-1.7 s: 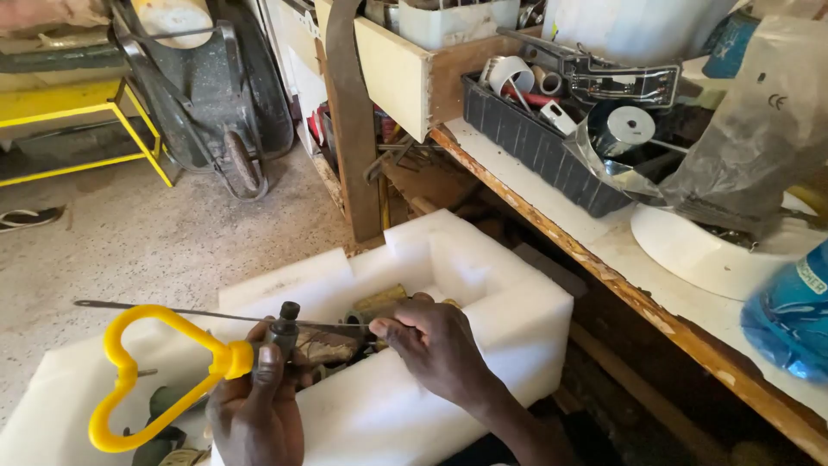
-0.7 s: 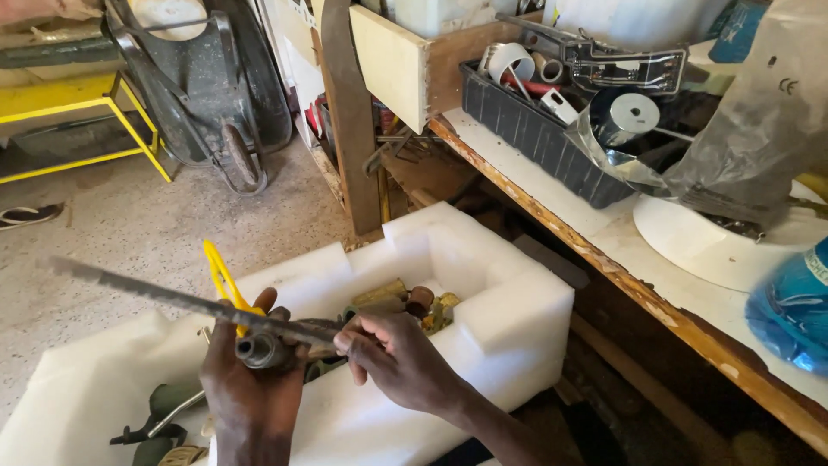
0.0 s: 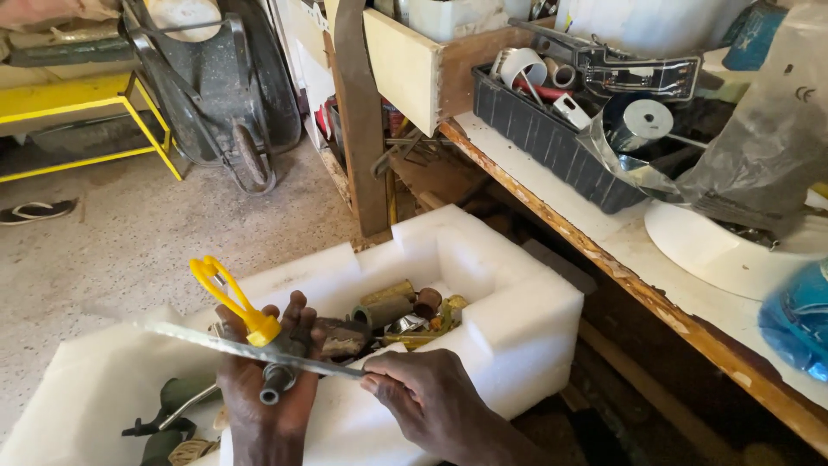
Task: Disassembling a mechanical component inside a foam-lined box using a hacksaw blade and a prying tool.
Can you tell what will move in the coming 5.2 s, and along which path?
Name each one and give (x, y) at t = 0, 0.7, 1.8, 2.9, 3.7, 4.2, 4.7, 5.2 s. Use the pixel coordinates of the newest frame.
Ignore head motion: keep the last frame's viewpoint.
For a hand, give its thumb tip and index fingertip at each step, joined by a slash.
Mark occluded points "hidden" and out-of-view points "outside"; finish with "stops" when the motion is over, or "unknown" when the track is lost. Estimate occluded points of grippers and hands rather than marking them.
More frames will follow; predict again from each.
grey sprinkler with yellow heart-shaped loop: (263, 330) (271, 321) (270, 321) (277, 320) (282, 323) (267, 316) (269, 321) (295, 330)
hacksaw blade: (259, 353) (266, 365) (216, 375) (252, 340) (264, 344) (253, 332) (243, 335) (265, 351)
left hand: (221, 312)/(273, 315) (240, 319)/(277, 292) (242, 319)/(273, 299) (240, 319)/(300, 299) (243, 331)/(297, 307) (215, 329)/(308, 293) (235, 329)/(294, 309) (279, 323)/(294, 303)
right hand: (367, 379)/(368, 388) (374, 386)/(370, 387) (332, 389)/(336, 401) (367, 354)/(343, 340) (378, 363)/(369, 362) (339, 348)/(325, 348) (333, 355)/(332, 357) (384, 357)/(370, 352)

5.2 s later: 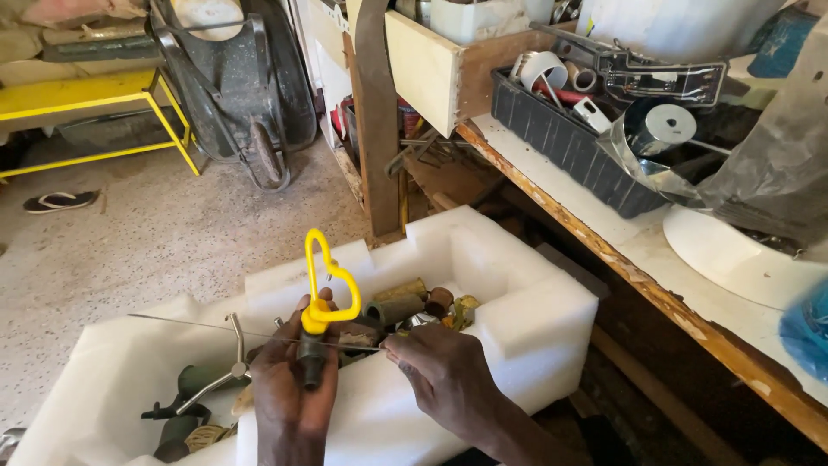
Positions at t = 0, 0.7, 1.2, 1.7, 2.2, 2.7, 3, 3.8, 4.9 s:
grey sprinkler with yellow heart-shaped loop: (314, 321) (303, 325) (300, 327) (304, 327) (319, 321) (317, 321) (295, 325) (278, 318) (242, 326)
hacksaw blade: (287, 339) (257, 349) (251, 357) (241, 359) (252, 351) (225, 353) (320, 351) (320, 260) (346, 209)
left hand: (300, 314)/(313, 295) (294, 319)/(309, 297) (295, 323)/(301, 297) (287, 319)/(297, 295) (269, 322)/(271, 306) (266, 326)/(279, 304) (259, 332)/(271, 311) (227, 328)/(257, 317) (277, 327)/(272, 320)
right hand: (401, 350)/(388, 345) (388, 337)/(386, 345) (384, 335)/(378, 339) (373, 340)/(370, 344) (378, 334)/(347, 327) (352, 343)/(337, 341) (411, 335)/(403, 337) (299, 352)/(342, 355) (385, 256)/(394, 262)

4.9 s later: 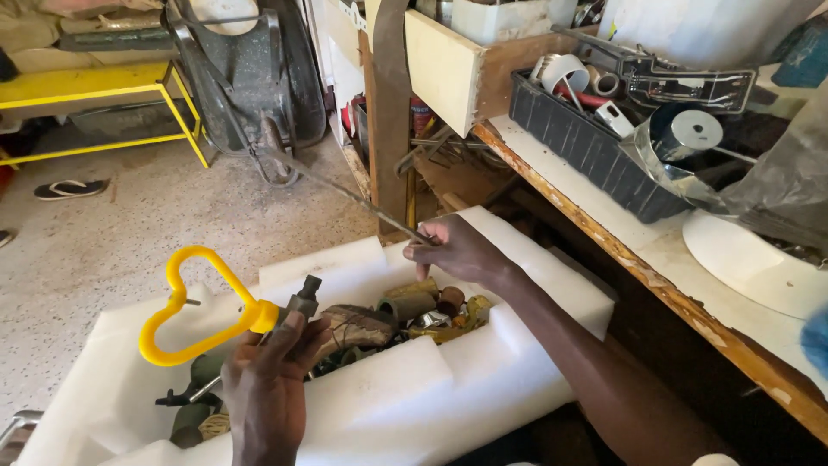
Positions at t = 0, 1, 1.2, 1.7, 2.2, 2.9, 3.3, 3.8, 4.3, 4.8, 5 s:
grey sprinkler with yellow heart-shaped loop: (263, 316) (248, 317) (250, 317) (231, 324) (240, 325) (255, 325) (270, 328) (262, 329) (258, 332) (255, 330) (279, 323)
hacksaw blade: (366, 205) (290, 312) (281, 307) (269, 314) (315, 315) (247, 323) (217, 336) (220, 337) (220, 336) (366, 285) (290, 201)
left hand: (297, 318)/(291, 311) (290, 326)/(291, 303) (290, 327)/(293, 302) (268, 331)/(279, 310) (237, 332)/(271, 308) (247, 328)/(278, 303) (269, 326)/(296, 317) (280, 328)/(299, 315) (281, 328)/(306, 320) (278, 333)/(293, 326) (286, 336)/(311, 323)
right hand: (403, 253)/(411, 259) (382, 360)/(378, 359) (369, 351)/(344, 323) (387, 354)/(357, 324) (399, 342)/(386, 335) (360, 306)/(343, 299) (347, 317)/(322, 305) (348, 317)/(321, 302) (356, 309)/(332, 301) (404, 294)/(392, 291) (351, 288)/(338, 287)

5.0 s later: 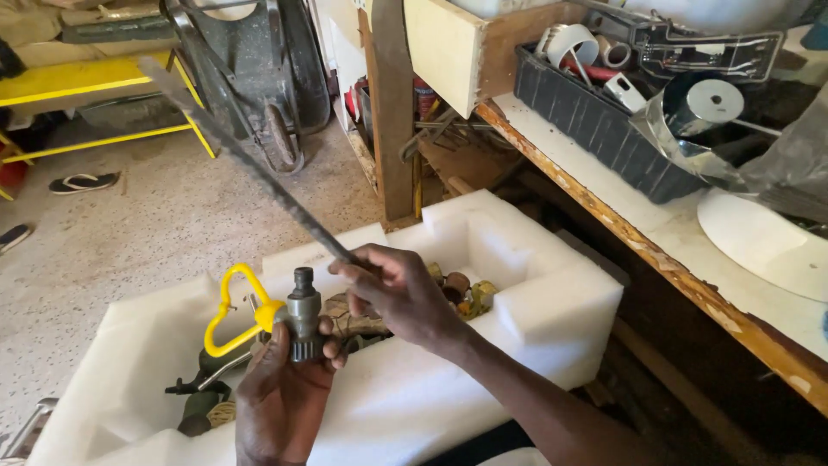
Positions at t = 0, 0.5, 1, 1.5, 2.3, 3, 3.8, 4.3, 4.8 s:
grey sprinkler with yellow heart-shaped loop: (273, 316) (322, 308) (308, 312) (332, 307) (310, 322) (293, 325) (310, 318) stops
hacksaw blade: (278, 192) (261, 165) (233, 207) (290, 306) (268, 321) (271, 321) (236, 328) (233, 367) (239, 366)
left hand: (281, 329)/(306, 316) (280, 316)/(328, 315) (334, 326)/(328, 305) (335, 320)/(327, 306) (346, 330)/(327, 321) (333, 333)/(313, 320) (307, 331)/(301, 311) (320, 337)/(296, 303) (324, 339)/(295, 301)
right hand: (344, 279)/(333, 279) (310, 275)/(331, 280) (302, 268)/(319, 299) (410, 279)/(386, 274) (327, 310)/(316, 298) (307, 309)/(313, 304) (333, 308)/(320, 296) (344, 324)/(332, 327) (343, 326)/(331, 328)

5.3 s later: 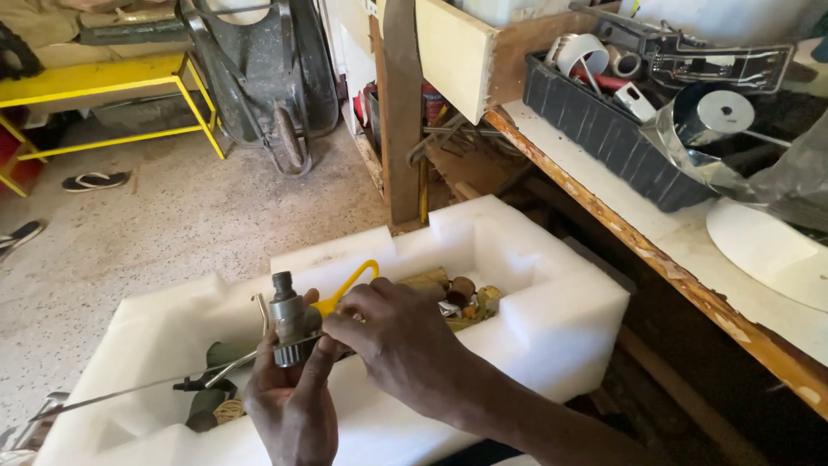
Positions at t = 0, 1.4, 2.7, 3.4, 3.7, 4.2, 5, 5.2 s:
grey sprinkler with yellow heart-shaped loop: (316, 312) (307, 317) (310, 313) (293, 305) (290, 320) (267, 319) (249, 332) (257, 324)
hacksaw blade: (252, 356) (226, 350) (252, 264) (275, 358) (276, 345) (307, 332) (382, 290) (405, 246)
left hand: (331, 338)/(303, 299) (320, 357)/(285, 300) (258, 348)/(281, 314) (259, 334)/(290, 308) (264, 337)/(291, 304) (265, 339)/(289, 307) (257, 342)/(268, 313) (262, 330)/(270, 311)
right hand: (361, 330)/(336, 331) (365, 335)/(341, 331) (372, 291)/(367, 288) (415, 322)/(402, 318) (380, 321)/(365, 315) (420, 318)/(397, 309) (438, 334)/(427, 327) (436, 328)/(419, 322)

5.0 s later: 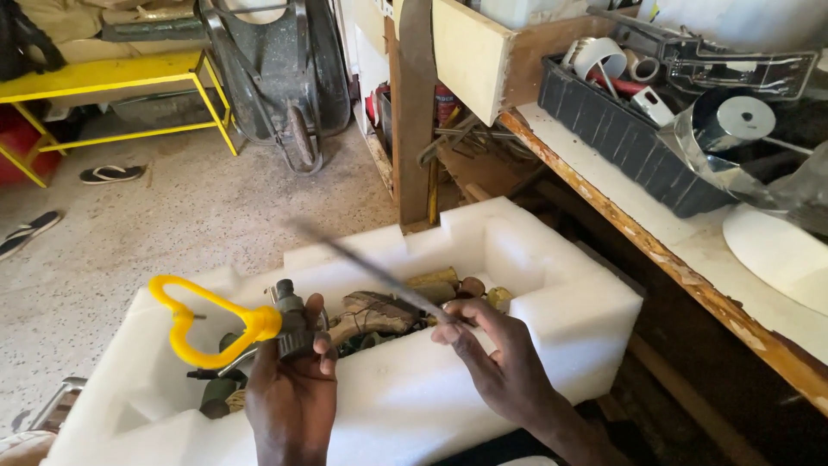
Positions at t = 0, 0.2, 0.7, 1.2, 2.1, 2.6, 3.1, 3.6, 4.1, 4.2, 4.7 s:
grey sprinkler with yellow heart-shaped loop: (263, 324) (272, 316) (254, 325) (255, 337) (264, 339) (258, 338) (252, 337) (255, 337) (293, 293) (292, 297) (294, 301)
hacksaw blade: (395, 286) (419, 244) (388, 336) (430, 373) (433, 383) (439, 390) (433, 389) (438, 385) (464, 357) (462, 350) (460, 357)
left hand: (271, 334)/(282, 305) (276, 321)/(284, 303) (261, 317)/(288, 298) (258, 318)/(291, 298) (268, 318)/(284, 316) (257, 318)/(277, 313) (253, 313)/(278, 313) (256, 318)/(270, 311) (292, 283)/(310, 270) (291, 285)/(310, 274) (284, 291)/(306, 287)
right hand: (450, 331)/(439, 325) (448, 325)/(430, 319) (410, 371)/(411, 361) (428, 378)/(398, 348) (424, 387)/(395, 361) (425, 397)/(393, 370) (416, 390)/(391, 365) (420, 381)/(395, 360) (436, 358)/(421, 336) (434, 348)/(424, 327) (430, 361)/(418, 338)

